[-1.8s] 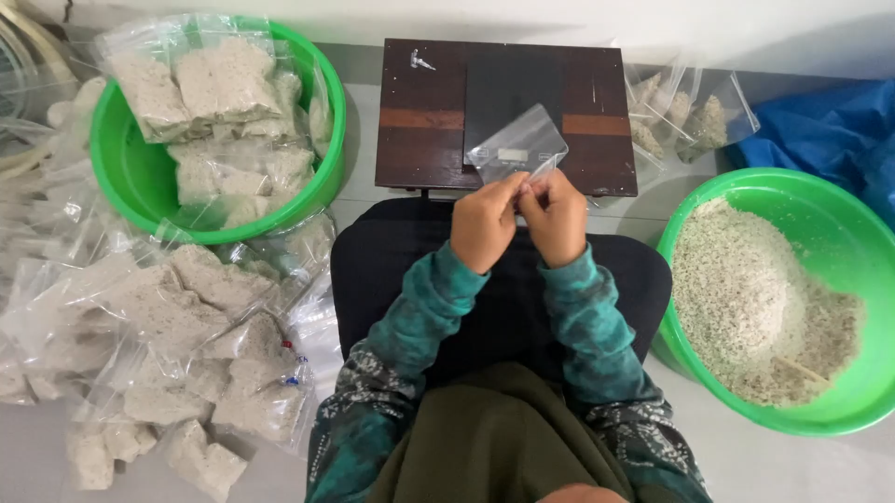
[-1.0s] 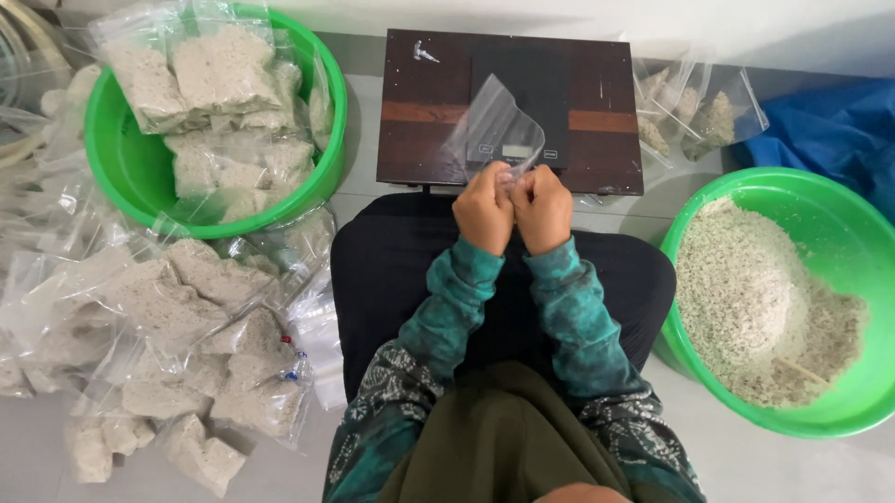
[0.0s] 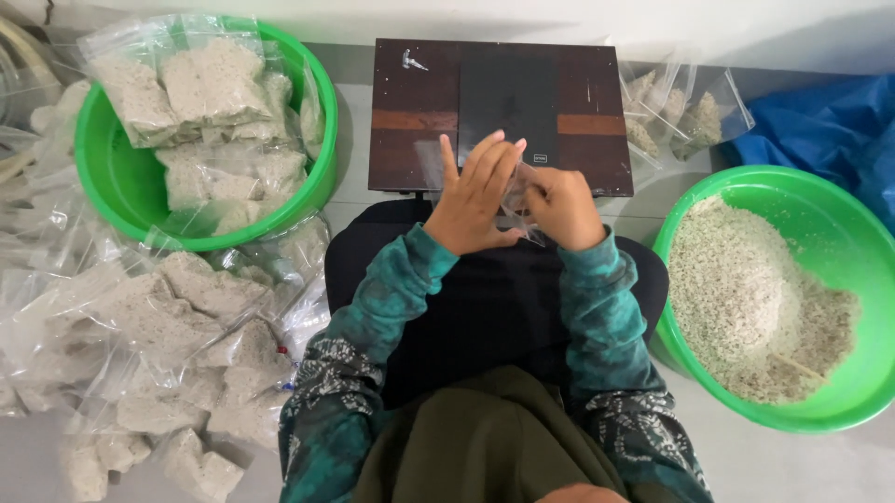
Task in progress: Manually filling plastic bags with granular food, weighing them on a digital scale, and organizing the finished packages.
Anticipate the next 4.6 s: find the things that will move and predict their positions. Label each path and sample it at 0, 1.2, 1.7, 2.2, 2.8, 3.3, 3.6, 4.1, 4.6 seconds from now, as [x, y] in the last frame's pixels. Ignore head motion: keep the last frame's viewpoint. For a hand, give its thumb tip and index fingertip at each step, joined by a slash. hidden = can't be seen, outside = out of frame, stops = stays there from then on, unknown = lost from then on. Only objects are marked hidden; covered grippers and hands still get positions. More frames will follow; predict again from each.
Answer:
clear plastic zip bag: [512, 198] [507, 175] [508, 182] [511, 188] [509, 187] [514, 192] [513, 188] [514, 201] [535, 183]
left hand: [524, 230]/[518, 142] [527, 210]/[506, 130] [523, 219]/[513, 135] [531, 230]/[517, 144] [522, 224]/[513, 150] [533, 246]/[512, 158] [528, 242]/[493, 146] [524, 255]/[507, 157] [545, 227]/[528, 139]
right hand: [533, 184]/[517, 181] [528, 172]/[543, 184] [541, 176]/[547, 183] [524, 197]/[533, 203] [519, 229]/[524, 229] [513, 241]/[503, 226] [524, 217]/[510, 202] [504, 251]/[491, 217] [571, 170]/[564, 164]

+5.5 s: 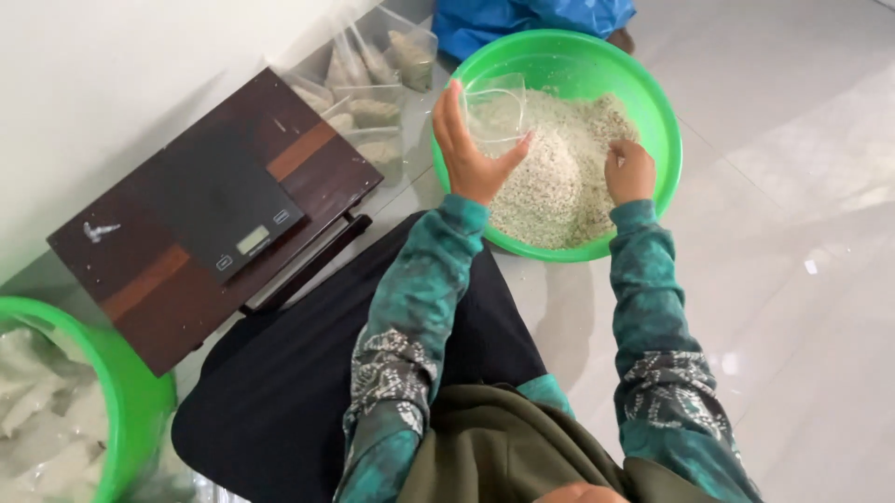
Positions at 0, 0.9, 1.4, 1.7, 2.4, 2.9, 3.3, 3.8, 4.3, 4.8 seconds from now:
clear plastic zip bag: [494, 113] [519, 123] [528, 128] [536, 141] [533, 148] [535, 149] [536, 147] [533, 144] [541, 148] [531, 134]
pale plastic spoon: hidden [613, 174] [613, 155] [624, 137] [586, 139] [588, 143] [591, 135] [589, 125] [575, 145] [553, 125]
left hand: [527, 134]/[456, 87] [548, 150]/[485, 94] [541, 166]/[496, 98] [537, 183]/[513, 115] [539, 180]/[511, 114] [540, 184]/[512, 119] [542, 183]/[511, 118] [543, 174]/[508, 112] [543, 174]/[518, 110] [545, 166]/[504, 99]
right hand: [613, 155]/[613, 145] [630, 189]/[639, 191] [632, 174]/[633, 177] [644, 144]/[649, 165] [604, 140]/[616, 150] [601, 145]/[618, 146] [606, 139]/[618, 142] [607, 135]/[619, 136] [588, 139]/[608, 150] [574, 122]/[589, 127]

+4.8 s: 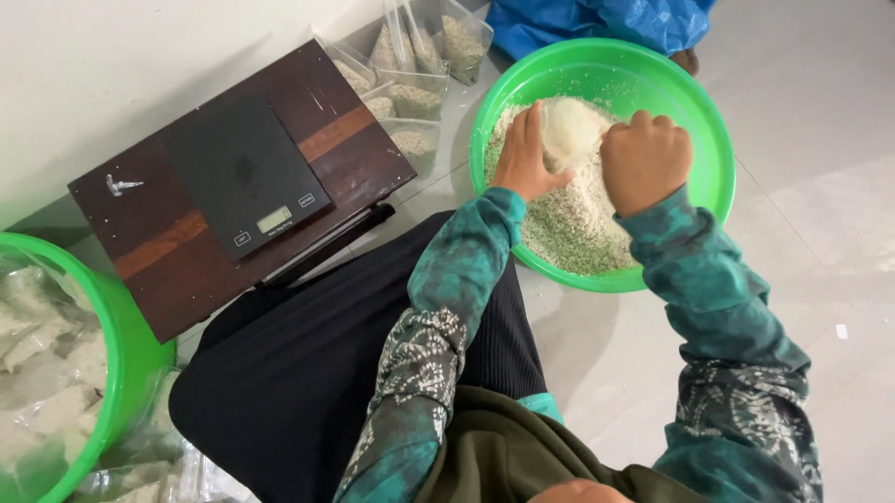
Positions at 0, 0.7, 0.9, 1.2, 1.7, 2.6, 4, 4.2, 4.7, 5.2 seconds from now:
clear plastic zip bag: [562, 140] [531, 123] [528, 121] [530, 122] [544, 133] [546, 131] [561, 139] [572, 154] stops
pale plastic spoon: [590, 137] [624, 167] [608, 190] [637, 193] [630, 198] [618, 206] [663, 162] [670, 163] [635, 158] [660, 151]
left hand: [571, 175]/[539, 99] [551, 140]/[508, 94] [550, 137]/[509, 96] [553, 135]/[512, 95] [564, 149]/[527, 100] [569, 148]/[518, 89] [573, 171]/[542, 101] [577, 184]/[555, 115] [577, 188]/[557, 113] [576, 186]/[549, 112]
right hand: [612, 136]/[628, 143] [651, 179]/[659, 184] [632, 201]/[638, 201] [654, 206]/[657, 218] [539, 205]/[572, 122] [633, 182]/[648, 181] [676, 183]/[671, 187] [688, 179]/[683, 193] [647, 179]/[653, 181] [672, 173]/[676, 176]

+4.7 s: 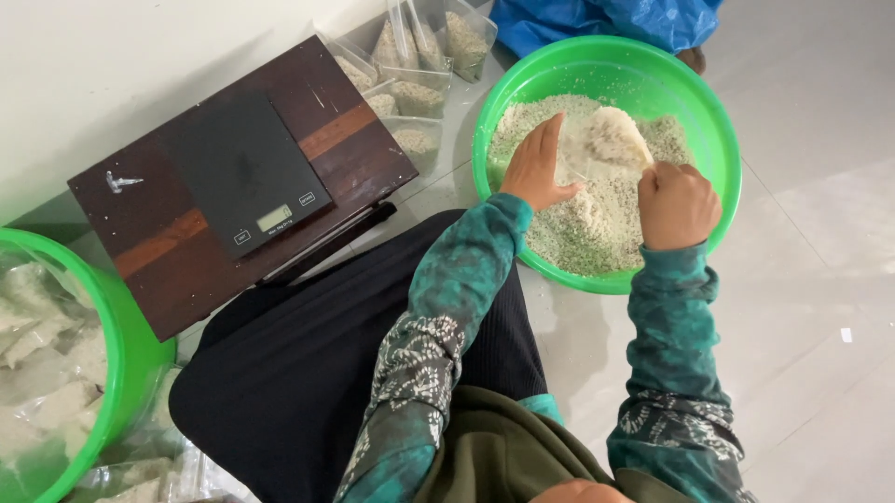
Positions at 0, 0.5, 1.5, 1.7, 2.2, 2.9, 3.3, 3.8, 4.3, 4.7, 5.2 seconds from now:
clear plastic zip bag: [578, 152] [576, 150] [577, 145] [575, 149] [575, 147] [571, 132] [563, 130] [575, 145] [575, 146] [575, 143] [572, 135]
pale plastic spoon: [639, 158] [663, 151] [658, 157] [656, 149] [640, 146] [641, 201] [598, 202] [675, 155] [636, 154] [653, 180] [634, 181]
left hand: [580, 186]/[562, 111] [579, 184]/[554, 110] [568, 186]/[546, 116] [566, 184]/[546, 118] [568, 188]/[545, 117] [572, 169]/[535, 102] [584, 165]/[536, 99] [576, 176]/[547, 116] [574, 184]/[546, 118] [575, 180]/[540, 116] [569, 177]/[535, 114]
right hand: [651, 178]/[657, 180] [676, 174]/[679, 177] [671, 182]/[669, 184] [669, 172]/[674, 171] [648, 175]/[661, 168] [663, 213]/[661, 204] [609, 204]/[610, 205] [687, 182]/[691, 171] [651, 171]/[659, 158] [670, 193]/[671, 187] [654, 196]/[651, 191]

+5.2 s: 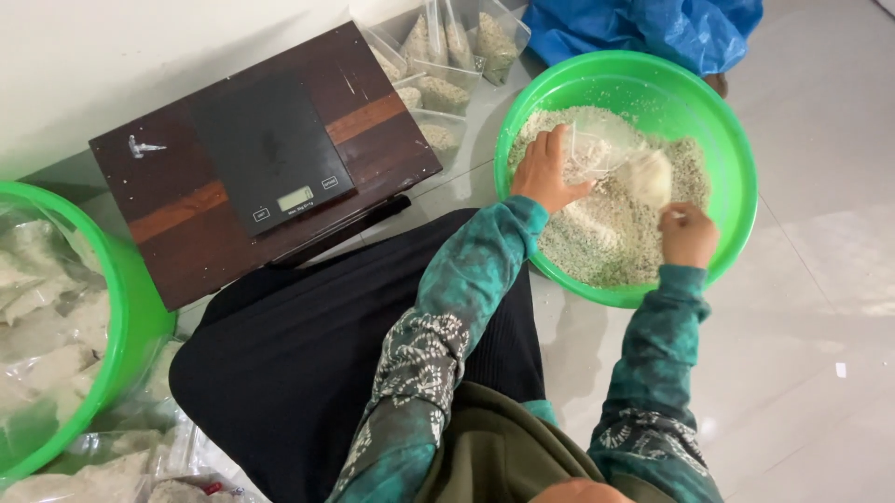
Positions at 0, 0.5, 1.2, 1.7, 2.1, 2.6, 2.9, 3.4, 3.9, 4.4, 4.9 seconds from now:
clear plastic zip bag: [597, 148] [595, 163] [599, 160] [593, 156] [617, 153] [629, 157] [628, 157] [626, 150] [633, 151] [631, 158] [626, 159]
pale plastic spoon: [660, 198] [688, 176] [649, 209] [633, 238] stops
left hand: [590, 190]/[563, 124] [590, 193]/[576, 130] [592, 188]/[573, 129] [609, 192]/[573, 120] [611, 200]/[581, 123] [580, 148]/[578, 132] [589, 190]/[591, 137] [587, 180]/[575, 139] [600, 191]/[589, 150] [589, 172]/[592, 140] [589, 175]/[593, 133]
right hand: [669, 217]/[666, 212] [696, 202]/[704, 190] [655, 222]/[665, 217] [566, 205]/[584, 179] [588, 194]/[611, 168] [607, 193]/[625, 165] [609, 191]/[624, 168] [609, 182]/[635, 159] [610, 184]/[644, 163] [606, 184]/[642, 164] [596, 185]/[646, 164]

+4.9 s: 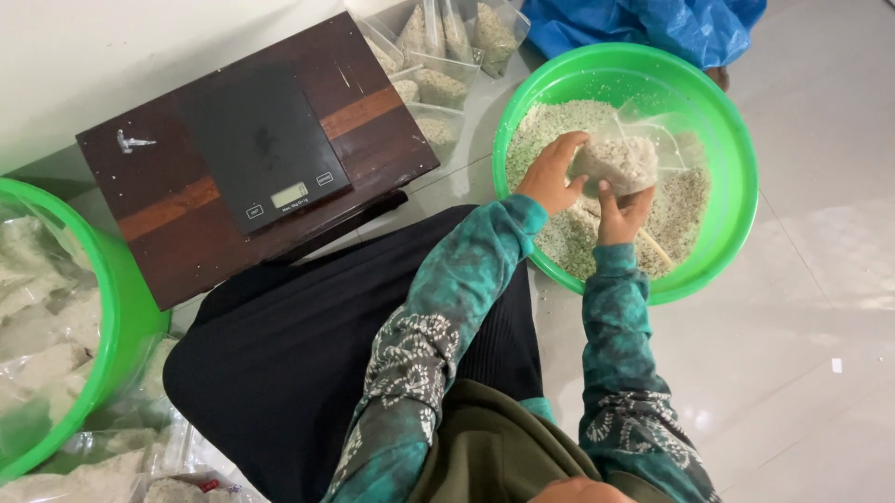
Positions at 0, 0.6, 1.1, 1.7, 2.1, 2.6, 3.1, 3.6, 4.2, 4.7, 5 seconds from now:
clear plastic zip bag: [624, 156] [619, 147] [545, 99] [222, 112] [189, 128] [200, 128] [198, 132] [228, 138] stops
left hand: [587, 173]/[591, 131] [587, 171]/[587, 127] [508, 154]/[506, 87] [241, 171]/[168, 112] [220, 181]/[136, 126] [218, 173]/[137, 124] [210, 163]/[138, 120] [198, 135]/[177, 116] [192, 136]/[192, 130] [197, 140]/[190, 130] [187, 140]/[180, 133]
right hand: [594, 183]/[644, 162] [600, 174]/[649, 155] [517, 148]/[558, 104] [248, 155]/[240, 94] [224, 170]/[206, 108] [234, 160]/[217, 100] [222, 151]/[205, 87] [238, 134]/[242, 99] [245, 127]/[247, 88] [251, 127]/[261, 88] [257, 118]/[275, 79]

